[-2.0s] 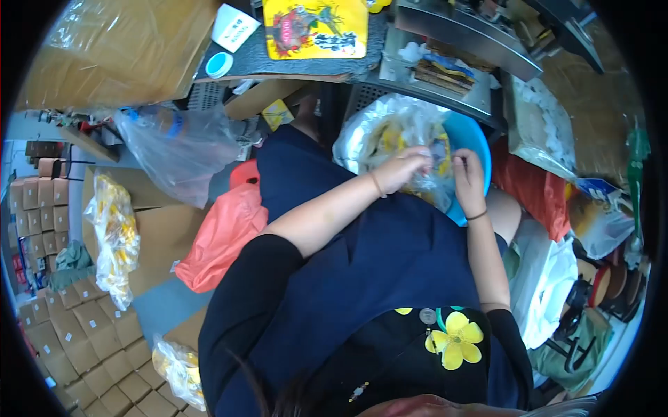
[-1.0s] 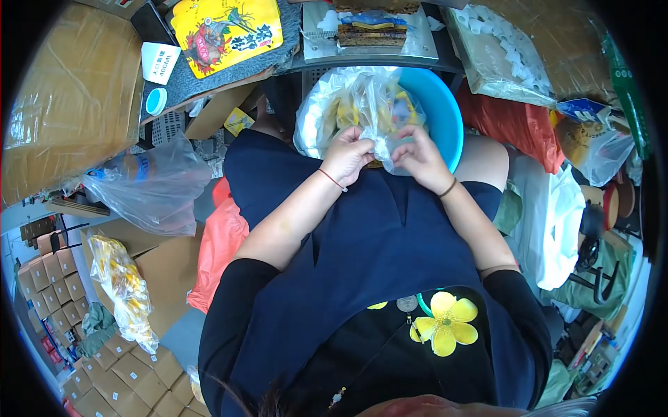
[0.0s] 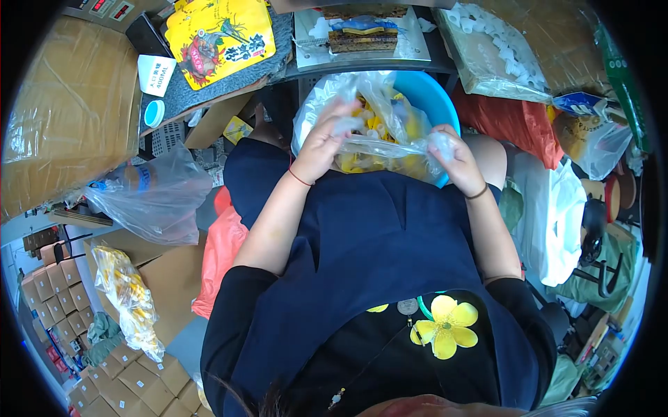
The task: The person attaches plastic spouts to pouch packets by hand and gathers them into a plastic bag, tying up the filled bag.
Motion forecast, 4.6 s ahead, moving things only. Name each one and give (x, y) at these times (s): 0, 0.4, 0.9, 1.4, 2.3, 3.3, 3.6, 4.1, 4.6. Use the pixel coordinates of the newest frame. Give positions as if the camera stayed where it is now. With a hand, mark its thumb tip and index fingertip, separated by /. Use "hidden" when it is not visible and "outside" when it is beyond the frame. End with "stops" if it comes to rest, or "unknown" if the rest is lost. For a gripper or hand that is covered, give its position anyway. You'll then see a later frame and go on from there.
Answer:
clear plastic bag filled with yellow pouches: (382, 133) (379, 124) (377, 125) (361, 129) (353, 140) (351, 143) (228, 299) (108, 299) (81, 296)
left hand: (347, 133)/(350, 126) (402, 172)/(406, 136) (383, 153)/(390, 144) (375, 160)/(370, 158) (385, 162)/(387, 157) (380, 191)/(372, 197) (221, 337)/(235, 338) unknown
right hand: (428, 149)/(428, 146) (382, 168)/(375, 159) (374, 162)/(369, 142) (384, 135)/(381, 137) (376, 171)/(382, 171) (397, 154)/(388, 152) (460, 128)/(454, 119) unknown

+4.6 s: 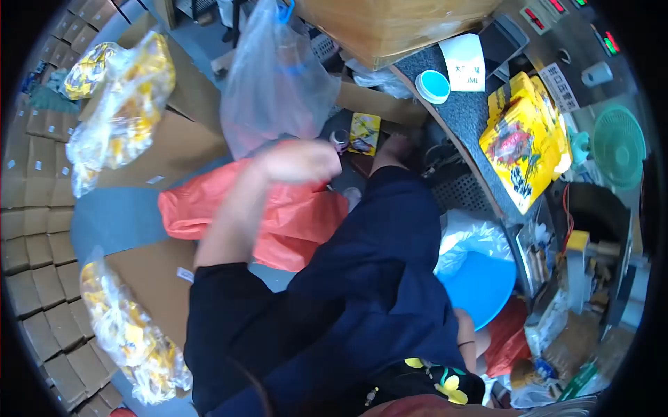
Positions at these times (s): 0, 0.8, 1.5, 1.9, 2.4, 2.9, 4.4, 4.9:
empty clear plastic liner bag: (470, 238) (470, 238) (470, 238) (470, 238) (467, 260) (481, 285) (470, 276) (461, 265)
yellow printed pouch: (364, 133) (378, 142) (542, 192) (527, 173) stops
left hand: (329, 159)/(330, 162) (372, 136)/(366, 129) (515, 213)/(529, 209) (479, 228)/(471, 221) (454, 235)/(449, 234) (475, 281)/(479, 274) (412, 278)/(413, 274) (403, 268)/(407, 263)
right hand: (452, 313)/(450, 311) (459, 307)/(456, 307) (443, 311)/(441, 308) (457, 317)/(458, 315) (463, 306)/(462, 305) (507, 321)/(510, 322) (446, 331)/(453, 325) (434, 317)/(440, 310)

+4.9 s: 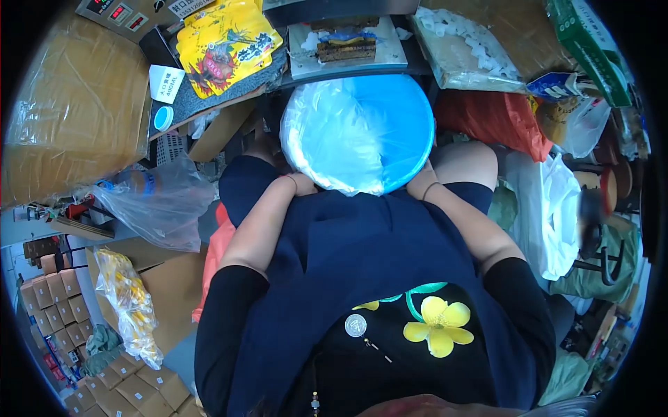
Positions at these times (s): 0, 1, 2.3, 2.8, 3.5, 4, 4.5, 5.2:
blue plastic basin: (359, 133) (337, 109) stops
empty clear plastic liner bag: (342, 133) (270, 84) stops
yellow printed pouch: (232, 54) (286, 68) (379, 109) (340, 74) (373, 59) (373, 59) hidden hidden
yellow printed pouch: hidden hidden hidden hidden (306, 52) (349, 81) (322, 64) (334, 75)
white plastic spout: hidden (463, 32) (395, 67) hidden hidden hidden hidden hidden
white plastic spout: hidden hidden hidden hidden (384, 41) (390, 58) (352, 39) (354, 50)
left hand: (316, 189)/(322, 181) (261, 87)/(260, 80) (379, 121)/(389, 121) (326, 67)/(323, 57) (321, 87)/(328, 91) (376, 114)/(386, 117) (352, 88)/(361, 83) (355, 101)/(365, 95)
right hand: (402, 184)/(401, 174) (456, 33)/(461, 25) (428, 45)/(423, 33) (462, 59)/(458, 44) (377, 49)/(383, 39) (384, 48)/(383, 53) (445, 43)/(438, 27) (447, 42)/(442, 30)

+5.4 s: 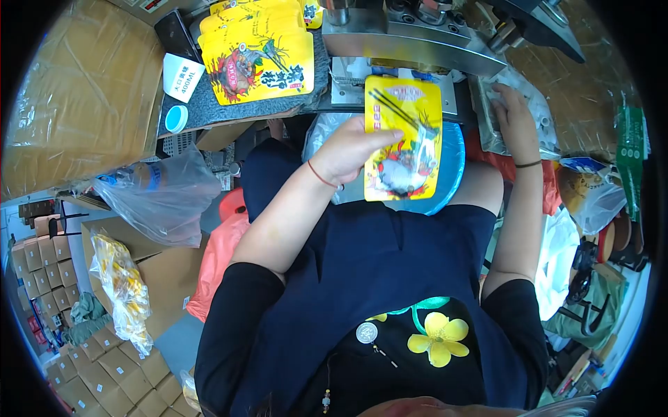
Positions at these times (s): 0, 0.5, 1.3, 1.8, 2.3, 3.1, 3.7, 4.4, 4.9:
yellow printed pouch: (258, 67) (258, 69) (433, 167) (415, 166) (398, 133) (398, 133) hidden hidden hidden
yellow printed pouch: (403, 139) (388, 138) (388, 138) (388, 138) (388, 138) hidden hidden hidden hidden
yellow printed pouch: hidden hidden (258, 71) (258, 71) (250, 69) (424, 181) (399, 130) (399, 130) hidden
yellow printed pouch: hidden hidden hidden hidden hidden (253, 70) (254, 69) (410, 167) (396, 125)
white plastic spout: hidden hidden (459, 117) (431, 104) hidden hidden hidden hidden hidden
white plastic spout: hidden hidden hidden (511, 103) (492, 112) (447, 133) hidden hidden hidden
left hand: (400, 136)/(408, 126) (296, 79)/(272, 57) (421, 171)/(424, 170) (415, 171)/(422, 160) (316, 87)/(287, 62) (420, 173)/(426, 169) (314, 80)/(293, 62) (407, 169)/(412, 166) (396, 121)/(403, 113)
right hand: (498, 103)/(497, 89) (509, 109)/(511, 97) (460, 117)/(457, 112) (505, 109)/(507, 93) (503, 108)/(503, 94) (447, 127)/(448, 119) (460, 139)/(465, 130) (437, 119)/(433, 111) (494, 100)/(488, 84)

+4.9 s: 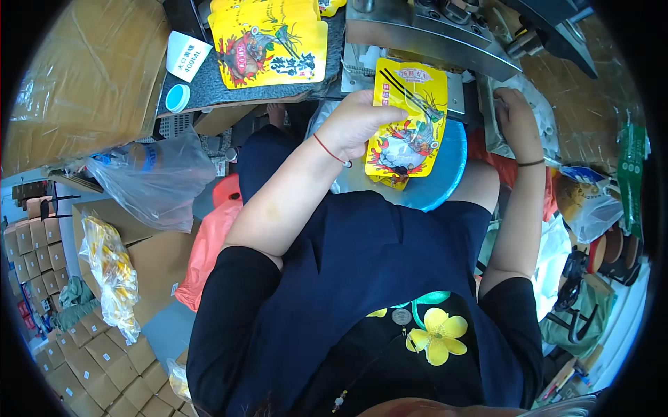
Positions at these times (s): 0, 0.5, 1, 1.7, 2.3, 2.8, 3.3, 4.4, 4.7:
yellow printed pouch: (407, 118) (408, 119) (421, 198) hidden hidden hidden hidden hidden hidden
yellow printed pouch: (271, 52) (271, 52) (271, 52) (293, 78) (312, 78) (433, 160) (442, 175) (441, 188) (441, 187)
white plastic spout: hidden hidden hidden hidden hidden (474, 126) (474, 127) (473, 147) (472, 147)
left hand: (407, 115)/(414, 107) (338, 93)/(331, 90) (406, 200)/(406, 191) (290, 110)/(305, 86) (314, 102)/(320, 98) (422, 169)/(416, 166) (431, 179)/(434, 179) (433, 192)/(434, 191) (431, 195)/(434, 192)
right hand: (501, 104)/(497, 88) (515, 107)/(520, 97) (440, 200)/(437, 175) (558, 153)/(558, 149) (508, 108)/(507, 94) (490, 123)/(479, 118) (472, 121)/(470, 113) (476, 135)/(477, 134) (470, 138)/(472, 133)

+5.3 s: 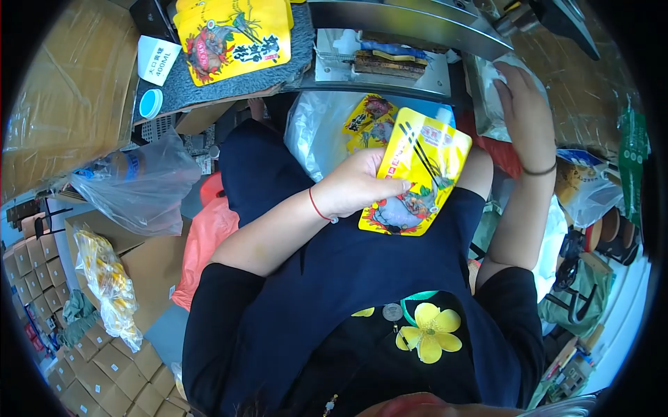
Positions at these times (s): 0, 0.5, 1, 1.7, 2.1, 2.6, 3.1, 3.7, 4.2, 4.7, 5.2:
yellow printed pouch: (415, 173) (389, 116) (389, 116) (389, 116) hidden hidden hidden hidden hidden hidden hidden
yellow printed pouch: (236, 44) (236, 44) (339, 102) (385, 110) (381, 115) (381, 115) hidden hidden hidden hidden hidden
yellow printed pouch: hidden hidden (236, 46) (236, 46) (247, 54) (393, 138) (392, 114) (374, 121) (374, 121) (374, 121) hidden
yellow printed pouch: hidden hidden hidden hidden hidden (234, 48) (234, 48) (304, 77) (419, 181) (430, 172) (391, 114)
white plastic spout: hidden hidden hidden hidden (509, 85) (413, 90) (399, 48) hidden hidden hidden hidden
white plastic spout: hidden hidden hidden hidden hidden hidden hidden (478, 91) (449, 128) (466, 121) hidden
left hand: (410, 185)/(419, 172) (354, 82)/(342, 71) (330, 111)/(325, 108) (390, 103)/(399, 94) (278, 71)/(270, 44) (386, 139)/(384, 140) (392, 118)/(399, 104) (294, 100)/(292, 87) (416, 157)/(423, 159) (428, 172)/(433, 165) (364, 75)/(355, 61)
right hand: (490, 91)/(490, 73) (494, 93)/(492, 79) (442, 104)/(437, 96) (495, 89)/(492, 71) (508, 89)/(511, 77) (432, 94)/(426, 89) (506, 104)/(510, 89) (485, 95)/(482, 85) (455, 111)/(454, 107) (468, 117)/(470, 102) (466, 125)/(464, 110)

